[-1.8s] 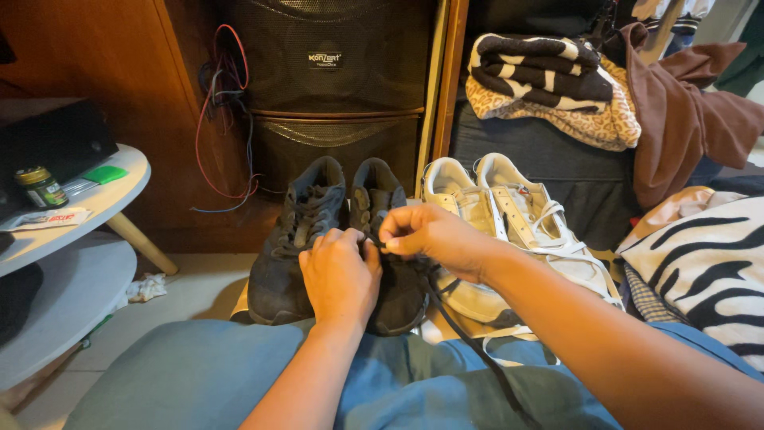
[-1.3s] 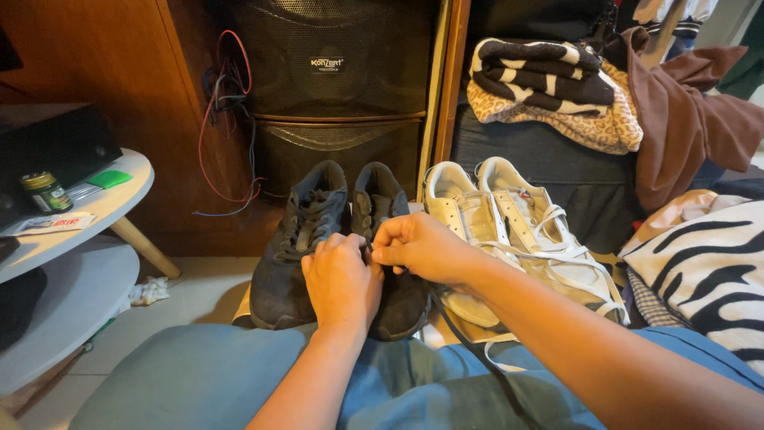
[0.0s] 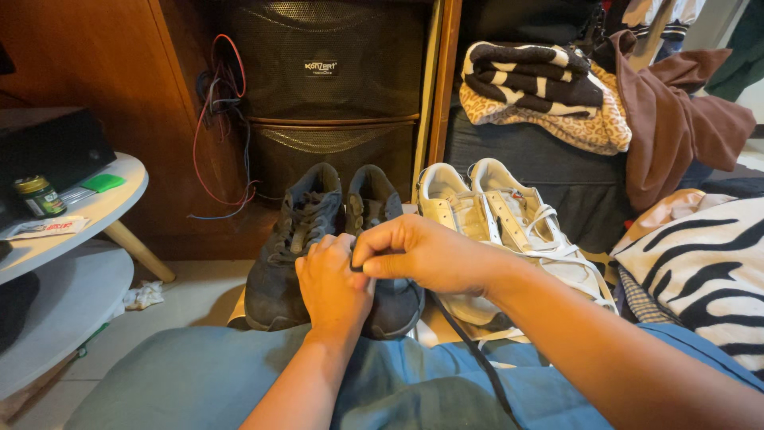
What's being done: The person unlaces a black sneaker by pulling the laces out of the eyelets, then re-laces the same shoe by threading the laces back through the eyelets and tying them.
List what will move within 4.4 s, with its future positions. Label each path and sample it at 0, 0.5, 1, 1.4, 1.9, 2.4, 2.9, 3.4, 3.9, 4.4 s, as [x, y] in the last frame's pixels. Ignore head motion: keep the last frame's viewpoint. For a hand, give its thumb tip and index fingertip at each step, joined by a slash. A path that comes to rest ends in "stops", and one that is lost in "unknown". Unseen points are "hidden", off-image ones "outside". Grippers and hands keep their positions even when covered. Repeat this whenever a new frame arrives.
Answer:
black shoelace: [439, 306] [437, 297] [423, 286] [416, 282] [402, 291] [409, 307] [419, 314] [418, 318] [418, 319] [413, 313]
left hand: [344, 230]/[347, 214] [348, 233]/[345, 214] [346, 227]/[354, 211] [354, 237]/[355, 219] [353, 234]/[353, 219] [348, 231]/[345, 213] [354, 223]/[358, 203] [357, 229]/[355, 211] stops
right hand: [431, 149]/[416, 114] [396, 173]/[388, 149] [407, 164]/[382, 139] [413, 172]/[392, 144] [400, 136]/[394, 104] [385, 161]/[390, 137] [401, 167]/[377, 142] [393, 175]/[382, 153] [391, 182]/[382, 156] [400, 160]/[382, 126]

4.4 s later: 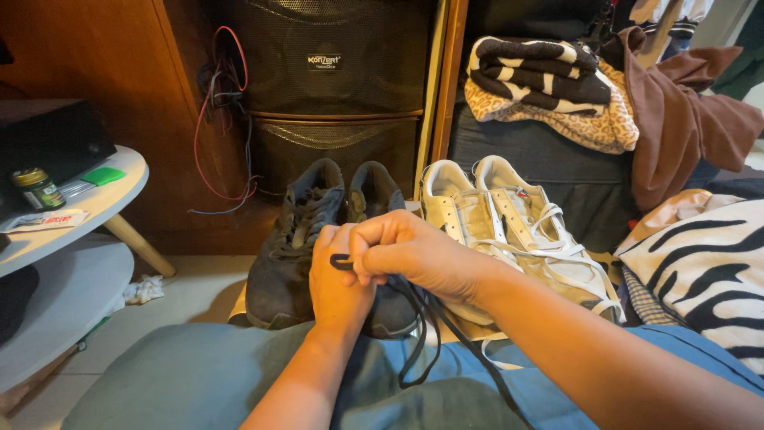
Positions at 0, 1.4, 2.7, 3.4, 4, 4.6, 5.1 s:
black shoelace: [420, 313] [424, 330] [423, 327] [423, 332] [422, 324] [423, 317] [420, 314]
left hand: [349, 222]/[354, 206] [372, 232]/[359, 214] [367, 237]/[362, 217] [363, 237]/[364, 218] [369, 237]/[360, 219] [366, 237]/[362, 217] [368, 220]/[364, 200]
right hand: [408, 156]/[392, 120] [435, 184]/[420, 157] [424, 185]/[417, 166] [430, 180]/[421, 157] [425, 187]/[412, 162] [425, 181]/[414, 158] [429, 173]/[421, 146]

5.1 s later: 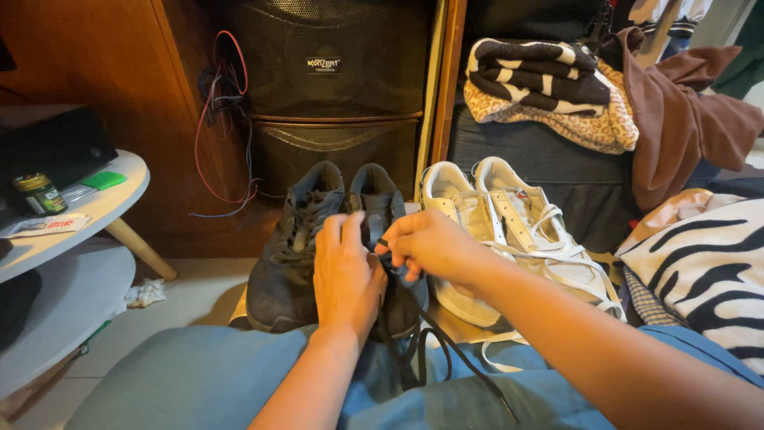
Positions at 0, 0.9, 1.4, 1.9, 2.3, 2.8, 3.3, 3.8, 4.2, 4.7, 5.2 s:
black shoelace: [418, 315] [423, 328] [413, 314] [413, 323] [414, 319] [407, 314] [405, 314] [404, 315] [424, 356] [337, 380] [424, 299]
left hand: [367, 222]/[362, 202] [378, 231]/[373, 211] [369, 229]/[375, 206] [372, 218]/[374, 199] [359, 223]/[373, 204] [368, 241]/[373, 222] [366, 234]/[378, 217] [374, 227]/[366, 209] [368, 226]/[365, 206] [371, 228]/[357, 207] [369, 227]/[356, 209]
right hand: [426, 174]/[417, 147] [435, 184]/[423, 159] [445, 181]/[427, 153] [433, 166]/[445, 131] [433, 164]/[416, 129] [434, 180]/[422, 157] [434, 196]/[418, 174] [443, 187]/[436, 162] [448, 188]/[447, 140] [411, 216]/[404, 162] [488, 157]/[470, 129]

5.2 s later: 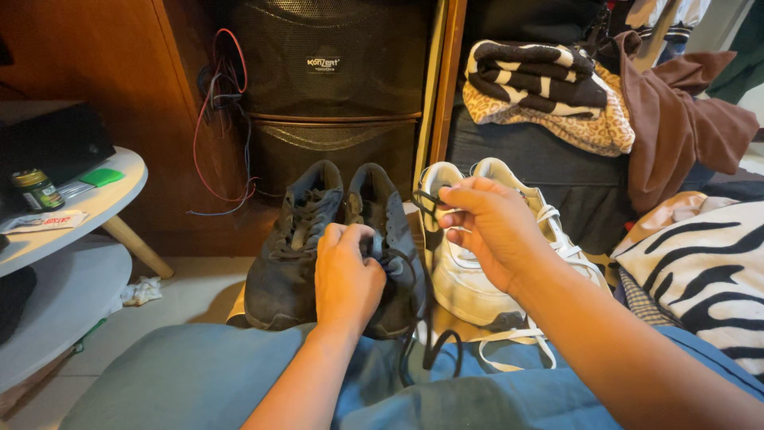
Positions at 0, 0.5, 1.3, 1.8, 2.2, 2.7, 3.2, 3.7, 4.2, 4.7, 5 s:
black shoelace: [423, 299] [428, 327] [418, 346] [434, 339] [433, 345] [436, 336] stops
left hand: [368, 227]/[355, 209] [361, 241]/[357, 224] [366, 244]/[351, 225] [352, 245]/[343, 228] [365, 258]/[357, 243] [374, 265]/[354, 248] [370, 266]/[353, 249] [373, 267]/[356, 248] [363, 261]/[359, 247] [372, 267]/[359, 252] [367, 266]/[360, 252]
right hand: [487, 159]/[469, 131] [437, 206]/[436, 184] [424, 224]/[429, 203] [443, 205]/[439, 180] [419, 207]/[406, 186] [412, 200]/[409, 182] [413, 198]/[402, 178] [416, 193]/[401, 175] [424, 194]/[408, 173] [415, 188]/[401, 169] [424, 194]/[408, 169]

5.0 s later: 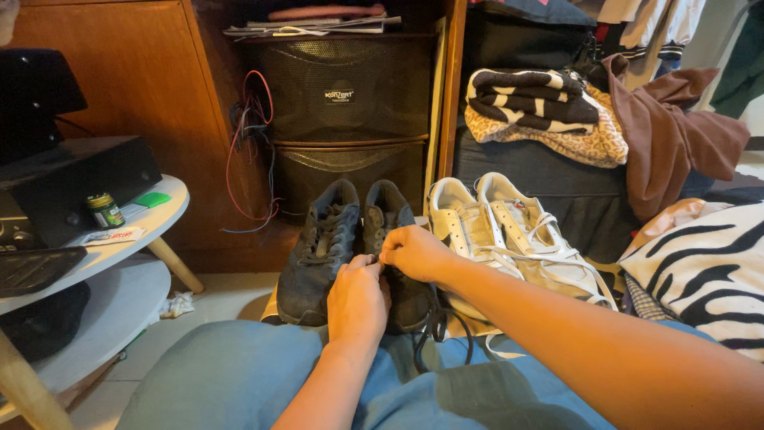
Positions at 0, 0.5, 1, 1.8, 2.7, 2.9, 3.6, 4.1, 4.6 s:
black shoelace: [433, 315] [430, 313] [431, 315] [432, 316] [430, 321] [429, 321] [432, 319] [429, 317] [418, 304]
right hand: [422, 195]/[407, 173] [428, 180]/[415, 159] [423, 196]/[407, 177] [409, 201]/[409, 178] [422, 178]/[405, 151] [424, 179]/[401, 152] [403, 192]/[388, 176] [416, 194]/[404, 176] [401, 144]/[399, 121]

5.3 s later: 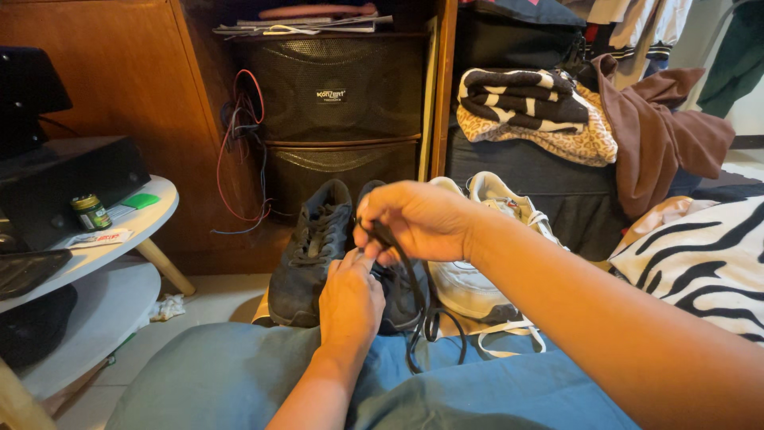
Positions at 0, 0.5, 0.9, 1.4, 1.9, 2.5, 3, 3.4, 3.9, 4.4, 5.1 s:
black shoelace: [415, 293] [411, 313] [409, 314] [423, 317] [413, 305] [416, 321] stops
left hand: [363, 248]/[360, 232] [365, 251]/[361, 233] [372, 252]/[365, 235] [371, 255]/[359, 238] [373, 259]/[363, 247] [381, 256]/[359, 238] [382, 256]/[374, 241] stops
right hand: [415, 118]/[406, 87] [407, 172]/[390, 149] [409, 172]/[391, 152] [397, 192]/[390, 171] [391, 129]/[389, 103] [439, 185]/[428, 160] [445, 205]/[431, 183] [431, 201]/[412, 181] [438, 206]/[422, 182] [433, 207]/[416, 183] [428, 201]/[414, 177]

